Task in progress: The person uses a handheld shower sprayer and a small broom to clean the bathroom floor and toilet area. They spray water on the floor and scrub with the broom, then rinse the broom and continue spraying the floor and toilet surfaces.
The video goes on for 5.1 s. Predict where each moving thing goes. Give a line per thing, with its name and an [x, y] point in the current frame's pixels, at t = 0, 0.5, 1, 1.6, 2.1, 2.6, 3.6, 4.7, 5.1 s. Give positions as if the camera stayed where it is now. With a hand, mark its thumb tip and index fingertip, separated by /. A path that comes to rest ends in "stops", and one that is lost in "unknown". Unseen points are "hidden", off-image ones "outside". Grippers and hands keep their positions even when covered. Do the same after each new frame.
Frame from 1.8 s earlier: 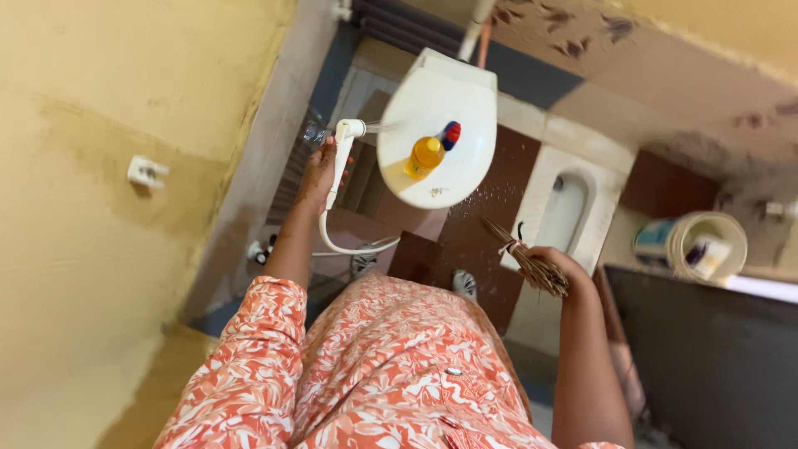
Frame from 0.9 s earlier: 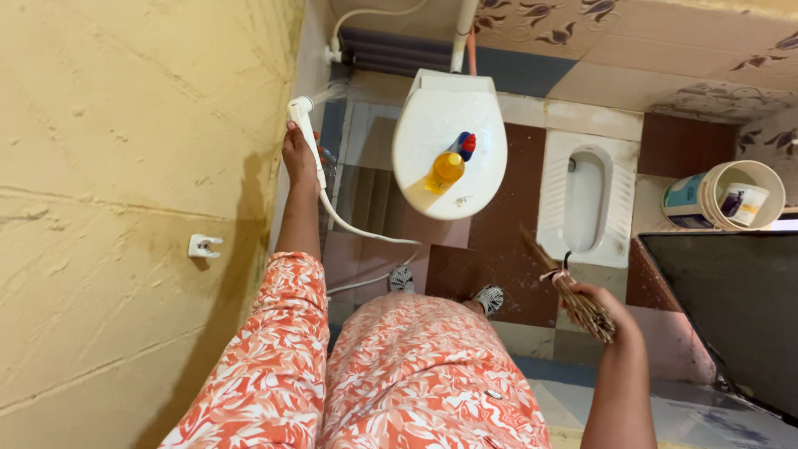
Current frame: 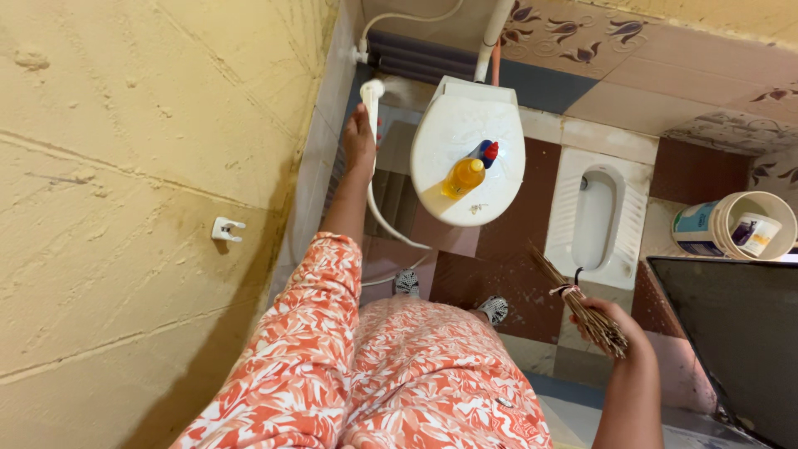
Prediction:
white handheld sprayer: [373, 117] [384, 101] [410, 102] [461, 134] [521, 171] [573, 150] [580, 251] [588, 290] [595, 282]
small stick broom: [577, 301] [577, 301] [579, 310] [579, 290] [598, 305] [614, 308] [628, 322] [759, 326] [766, 316]
left hand: [360, 106]/[371, 115] [370, 93]/[381, 95] [397, 92]/[409, 101] [456, 119]/[461, 132] [518, 161]/[515, 163] [576, 138]/[564, 150] [584, 240]/[583, 249] [593, 302]/[581, 283] [601, 293]/[591, 275]
right hand: [583, 300]/[573, 309] [584, 301]/[574, 310] [587, 310]/[575, 316] [585, 284]/[572, 288] [600, 293]/[591, 297] [619, 303]/[608, 307] [634, 322]/[622, 325] [771, 332]/[758, 337] [775, 320]/[764, 325]

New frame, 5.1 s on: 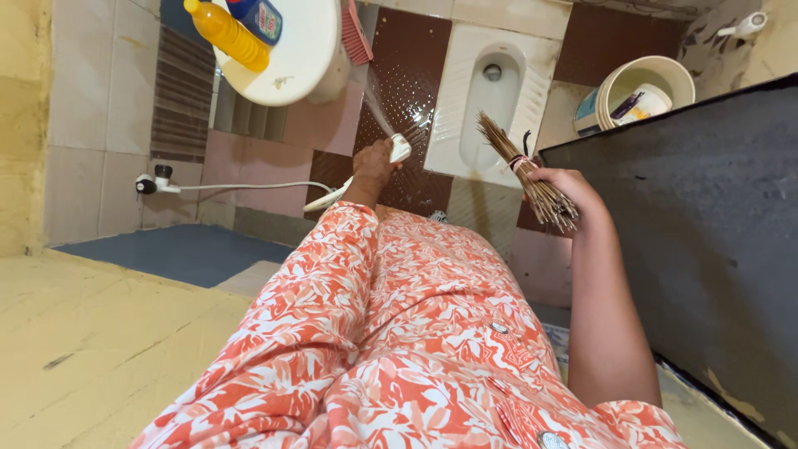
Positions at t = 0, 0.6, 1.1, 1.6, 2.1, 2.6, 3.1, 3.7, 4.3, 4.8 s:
white handheld sprayer: [395, 152] [392, 164] [379, 171] [353, 180] [375, 114] outside outside outside outside outside
small stick broom: [526, 171] [526, 174] [517, 173] [497, 167] [491, 159] [483, 147] [404, 143] [391, 176] [391, 194] [401, 178]
left hand: [400, 164]/[391, 145] [393, 177]/[385, 155] [386, 185]/[376, 164] [364, 192]/[356, 178] [382, 124]/[380, 110] outside outside outside outside outside
right hand: [532, 174]/[527, 182] [531, 180]/[527, 188] [522, 179]/[520, 186] [504, 170]/[504, 178] [499, 160]/[497, 169] [490, 149]/[484, 158] [409, 148]/[403, 159] [390, 183]/[384, 189] [392, 201]/[389, 206] [401, 183]/[396, 190]

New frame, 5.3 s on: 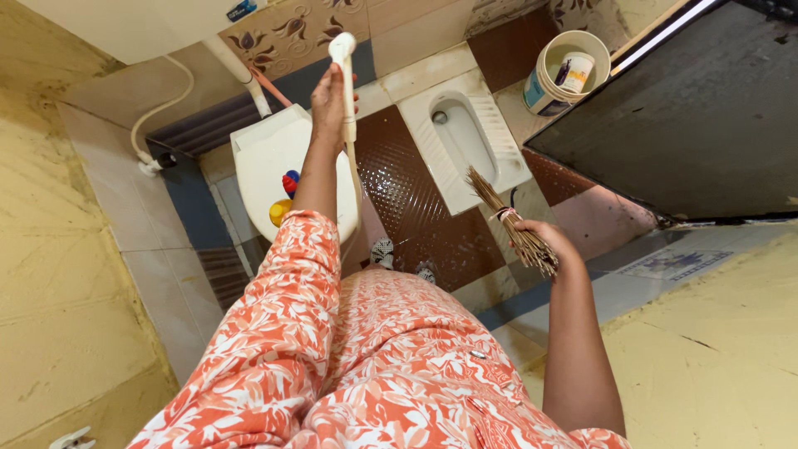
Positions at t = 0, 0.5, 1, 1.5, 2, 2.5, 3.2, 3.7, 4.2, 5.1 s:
white handheld sprayer: [347, 80] [396, 58] [410, 49] [390, 61] [410, 65] [406, 89] [448, 164] [465, 238] [397, 263] [359, 247]
small stick broom: [511, 221] [518, 235] [526, 243] [523, 245] [524, 248] [524, 256] [526, 283] [525, 314] [490, 344] [466, 287]
left hand: [334, 64]/[348, 65] [388, 33]/[404, 47] [402, 35]/[414, 37] [385, 50]/[393, 50] [407, 52]/[413, 53] [406, 74]/[411, 83] [453, 157]/[454, 158] [476, 239]/[467, 234] [405, 260]/[396, 259] [357, 242]/[361, 250]
right hand: [519, 223]/[513, 230] [525, 239]/[520, 245] [531, 248]/[525, 253] [529, 249]/[523, 255] [529, 253]/[522, 258] [528, 258]/[520, 262] [531, 286]/[523, 289] [531, 314]/[522, 316] [494, 341]/[487, 342] [466, 285]/[463, 290]

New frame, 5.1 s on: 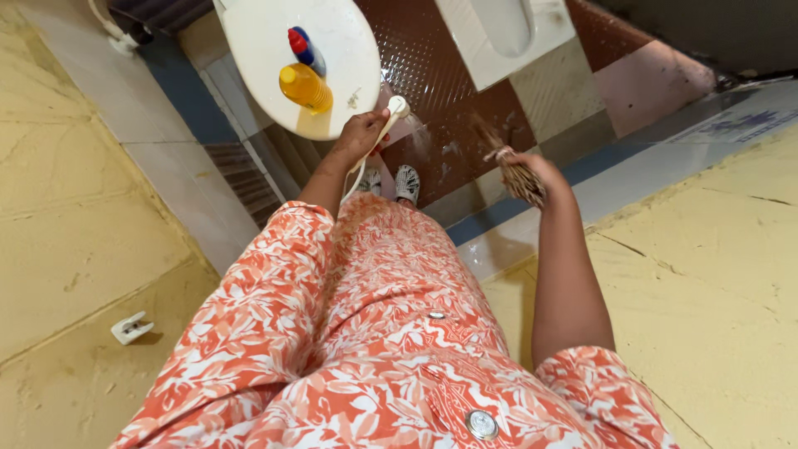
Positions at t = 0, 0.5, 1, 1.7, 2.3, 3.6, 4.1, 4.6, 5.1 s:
white handheld sprayer: [388, 122] [379, 109] [347, 129] [314, 91] [328, 9] outside outside outside outside
small stick broom: [509, 162] [490, 126] [468, 146] [462, 139] [462, 63] outside outside outside outside
dark metal door: [723, 31] [723, 31] [723, 31] [723, 31] [723, 31] hidden hidden hidden outside
left hand: [386, 116]/[389, 126] [383, 83]/[384, 115] [345, 103]/[352, 135] [300, 59]/[321, 82] outside/[338, 10] outside outside outside outside
right hand: [509, 160]/[504, 167] [483, 118]/[482, 127] [457, 141]/[474, 136] [449, 134]/[458, 141] [507, 34]/[458, 48] outside outside outside outside

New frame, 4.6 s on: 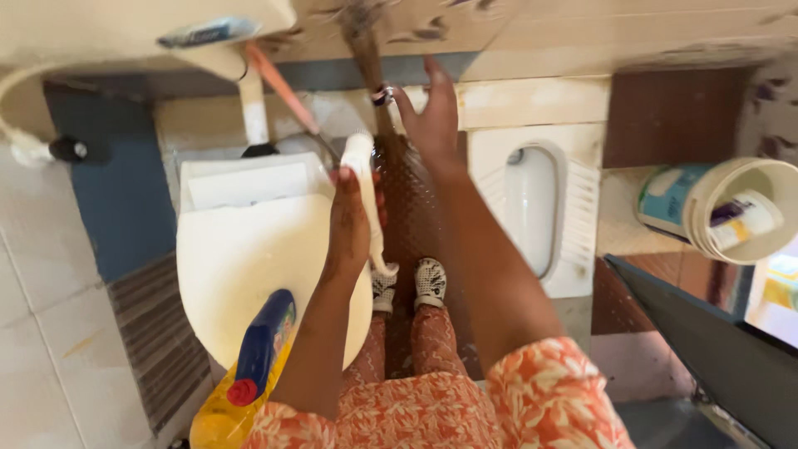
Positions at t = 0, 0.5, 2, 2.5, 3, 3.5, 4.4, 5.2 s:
white handheld sprayer: [365, 185] [628, 355] outside [544, 413] [523, 429] outside outside outside
left hand: [346, 171]/[378, 182] [634, 357]/[613, 354] outside outside/[541, 369] outside/[547, 416] outside outside outside
right hand: [394, 92]/[427, 55] outside outside outside outside/[545, 410] outside outside outside

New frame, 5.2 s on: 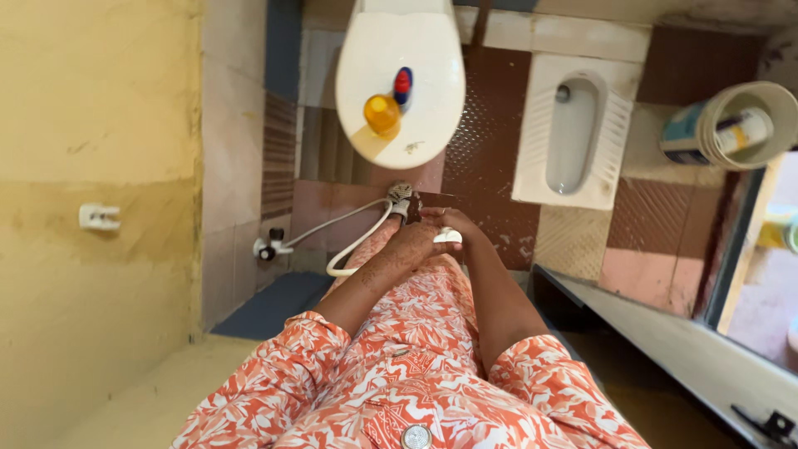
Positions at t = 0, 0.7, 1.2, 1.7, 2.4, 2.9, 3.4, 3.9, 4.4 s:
white handheld sprayer: [444, 237] [360, 185] [334, 130] [329, 86] [314, 41] outside outside outside outside
left hand: [458, 247]/[446, 238] [365, 180]/[360, 185] [319, 109]/[340, 122] [234, 137]/[258, 139] [208, 183]/[222, 174] [206, 182]/[218, 172] [181, 148]/[198, 138] [186, 130]/[202, 123] [200, 90]/[217, 83]
right hand: [430, 221]/[421, 213] [377, 187]/[367, 203] [333, 118]/[340, 142] [325, 80]/[334, 87] [305, 29]/[319, 45] outside/[316, 3] outside outside outside

